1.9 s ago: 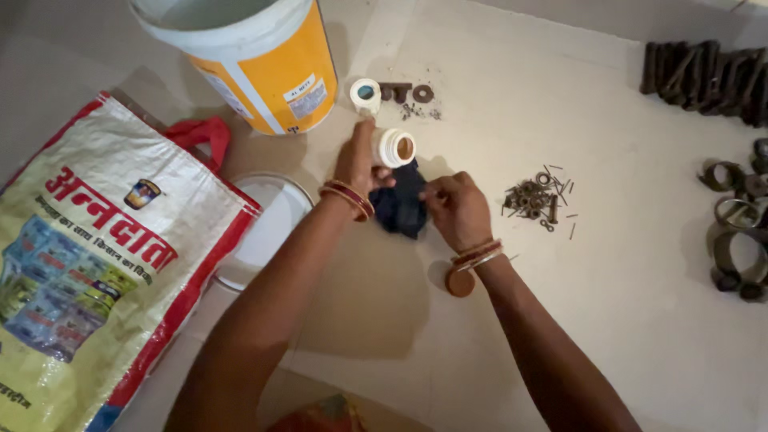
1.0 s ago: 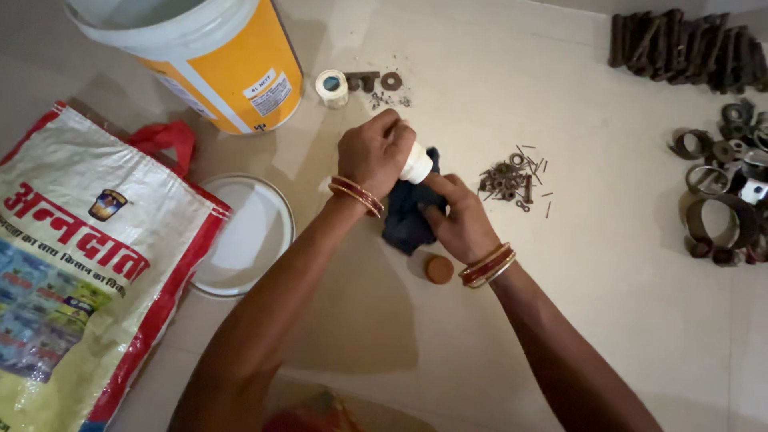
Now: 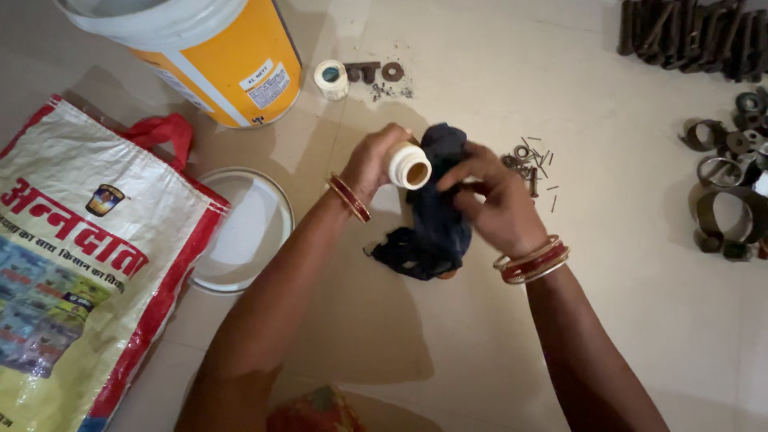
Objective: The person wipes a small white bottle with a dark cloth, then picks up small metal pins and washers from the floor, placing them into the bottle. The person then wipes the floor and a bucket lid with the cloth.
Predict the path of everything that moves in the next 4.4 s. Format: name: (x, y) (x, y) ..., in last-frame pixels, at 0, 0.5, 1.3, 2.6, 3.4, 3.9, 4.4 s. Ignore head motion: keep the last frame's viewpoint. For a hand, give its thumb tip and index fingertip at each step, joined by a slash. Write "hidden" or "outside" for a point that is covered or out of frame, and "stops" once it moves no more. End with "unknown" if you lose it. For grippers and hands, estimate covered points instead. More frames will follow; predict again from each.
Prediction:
small white bottle: (408, 166) (412, 140) (444, 128) (442, 130) (406, 133) (420, 130) (402, 51)
dark cloth: (434, 210) (445, 190) (435, 226) (434, 216) (445, 212) (424, 216) (433, 215)
left hand: (406, 124)/(418, 138) (395, 98)/(403, 125) (484, 143)/(440, 102) (431, 109)/(429, 133) (394, 98)/(402, 136) (408, 85)/(408, 109) (400, 52)/(395, 60)
right hand: (461, 198)/(445, 179) (512, 109)/(493, 110) (481, 123)/(463, 126) (473, 114)/(464, 118) (489, 133)/(472, 131) (419, 185)/(406, 156) (442, 174)/(444, 160)

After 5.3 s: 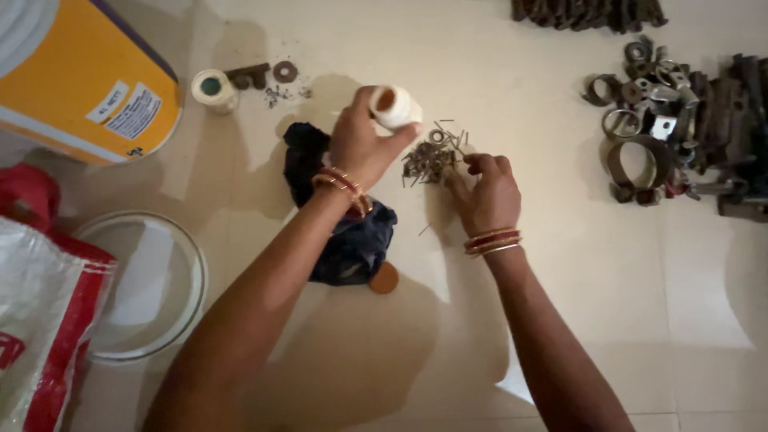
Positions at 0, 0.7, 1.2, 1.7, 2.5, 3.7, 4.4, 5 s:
dark cloth: (346, 222) (352, 227) (342, 232) (343, 219) (350, 202) (583, 243) (575, 233) (575, 233)
small rusty bolt: hidden (387, 146) (367, 154) (344, 164) hidden hidden hidden hidden
left hand: (419, 125)/(390, 90) (335, 173)/(313, 156) (321, 146)/(311, 139) (290, 138)/(292, 138) (325, 95)/(338, 99) (412, 233)/(414, 226) (425, 168)/(418, 160) (408, 82)/(403, 85)
right hand: (452, 169)/(466, 160) (410, 152)/(405, 149) (335, 163)/(338, 154) (357, 176)/(358, 170) (353, 146)/(364, 105) (504, 186)/(516, 181) (484, 188)/(489, 184) (451, 87)/(457, 92)

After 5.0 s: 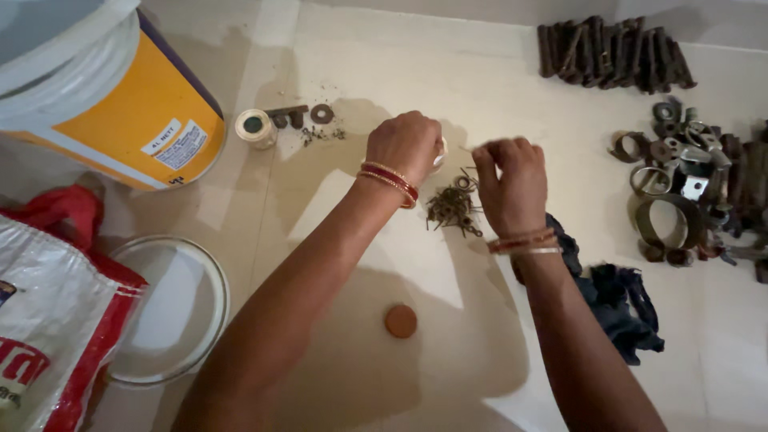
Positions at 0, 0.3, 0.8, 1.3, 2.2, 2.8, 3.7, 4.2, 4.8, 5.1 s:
dark cloth: (600, 298) (600, 298) (600, 298) (603, 308) (574, 299) (584, 311) (579, 306) stops
left hand: (436, 143)/(431, 145) (413, 160)/(403, 136) (444, 231)/(442, 212) (446, 239)/(447, 225) (452, 209)/(463, 212) (470, 216)/(478, 218) (517, 233)/(515, 229) (498, 222)/(497, 221) (437, 157)/(434, 157) (446, 136)/(436, 128)
right hand: (479, 152)/(484, 156) (447, 139)/(448, 138) (460, 235)/(466, 223) (523, 242)/(528, 229) (493, 228)/(495, 228) (509, 229)/(506, 217) (536, 211)/(518, 231) (513, 212)/(500, 232) (523, 193)/(525, 209) (527, 195)/(525, 205)

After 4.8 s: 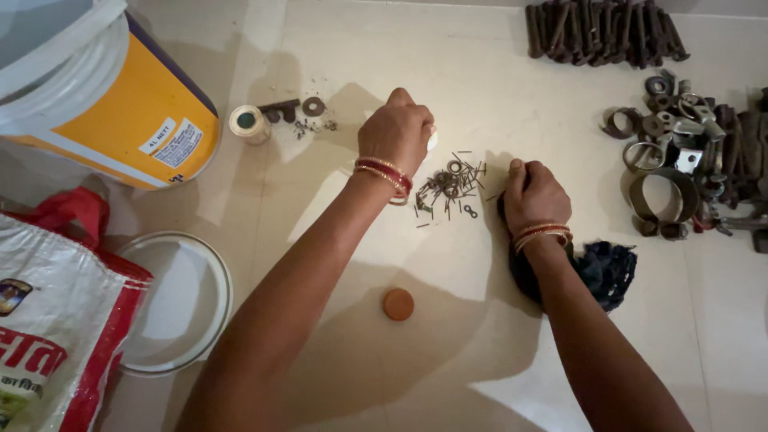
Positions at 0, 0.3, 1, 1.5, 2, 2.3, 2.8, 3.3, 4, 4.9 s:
dark cloth: (581, 266) (580, 271) (573, 264) (573, 266) (575, 270) (577, 265) (563, 261) stops
left hand: (430, 128)/(427, 128) (437, 106)/(428, 101) (462, 192)/(465, 185) (420, 208)/(424, 203) (513, 163)/(501, 174) (509, 155)/(498, 174) (517, 166)/(515, 159) (500, 161)/(496, 155) (515, 178)/(507, 175) (435, 189)/(437, 176)
right hand: (518, 161)/(521, 178) (520, 162)/(521, 174) (525, 161)/(522, 171) (520, 176)/(519, 171) (510, 181)/(514, 162) (512, 175)/(514, 176) (524, 175)/(513, 165) (500, 179)/(517, 161) (518, 171)/(507, 179) (519, 168)/(511, 178)

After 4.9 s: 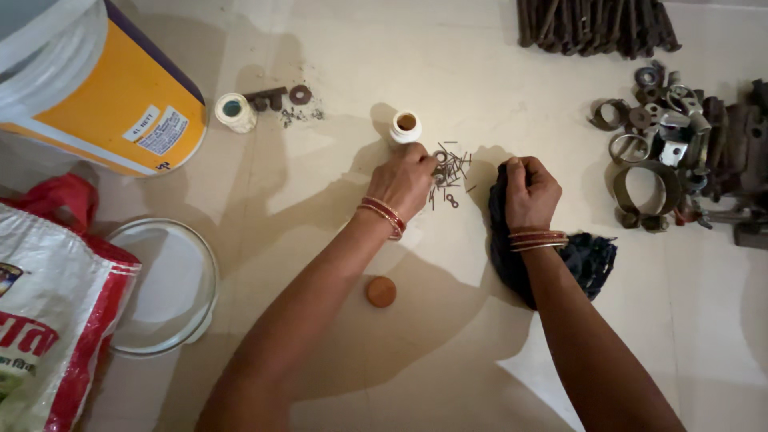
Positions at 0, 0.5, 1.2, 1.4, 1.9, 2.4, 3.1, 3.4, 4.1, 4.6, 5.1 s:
short dark metal sleeve: hidden (451, 161) (481, 172) (432, 168) (304, 157) stops
left hand: (431, 179)/(434, 165) (452, 168)/(450, 158) (493, 177)/(489, 167) (485, 164)/(487, 159) (302, 156)/(307, 152) (464, 167)/(459, 163) (487, 145)/(485, 145) (403, 105)/(400, 106) (444, 168)/(439, 164) (499, 167)/(495, 162) (404, 109)/(407, 114)
right hand: (517, 159)/(509, 169) (519, 159)/(507, 167) (519, 157)/(503, 159) (532, 157)/(511, 160) (532, 150)/(517, 154) (529, 155)/(516, 155) (520, 151)/(510, 155) (517, 152)/(510, 154) (509, 162)/(514, 149) (511, 150)/(512, 168) (509, 156)/(507, 168)

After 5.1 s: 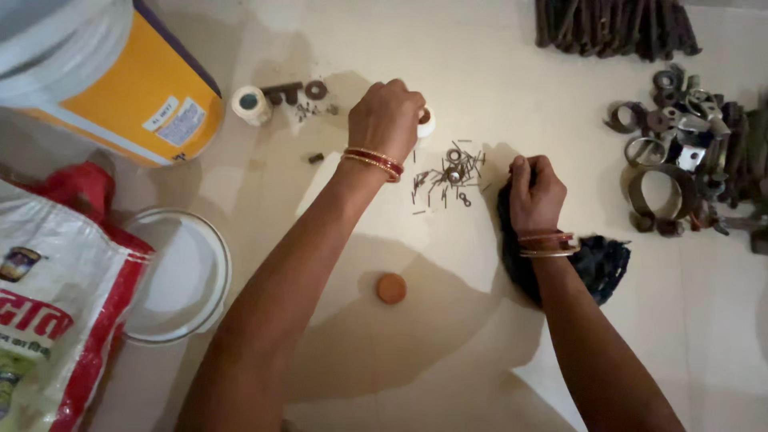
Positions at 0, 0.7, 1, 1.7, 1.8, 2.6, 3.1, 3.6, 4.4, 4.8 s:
dark cloth: (574, 262) (571, 258) (577, 263) (583, 263) (581, 256) (572, 244) (573, 255) (580, 254) (576, 255) (576, 260)
metal ring washer: (454, 156) (454, 156) (454, 156) (454, 156) (454, 156) (484, 163) hidden hidden hidden hidden
left hand: (416, 110)/(419, 114) (449, 182)/(447, 174) (468, 177)/(464, 169) (425, 101)/(428, 103) (422, 104)/(423, 108) (486, 165)/(479, 162) (467, 155)/(461, 148) (424, 96)/(425, 94) (452, 180)/(453, 166) (468, 172)/(463, 172)
right hand: (520, 158)/(518, 170) (519, 174)/(521, 159) (515, 173)/(511, 164) (545, 150)/(533, 172) (533, 151)/(528, 170) (536, 163)/(531, 152) (533, 161)/(527, 165) (536, 160)/(535, 164) (520, 177)/(520, 163) (520, 174)/(521, 163)

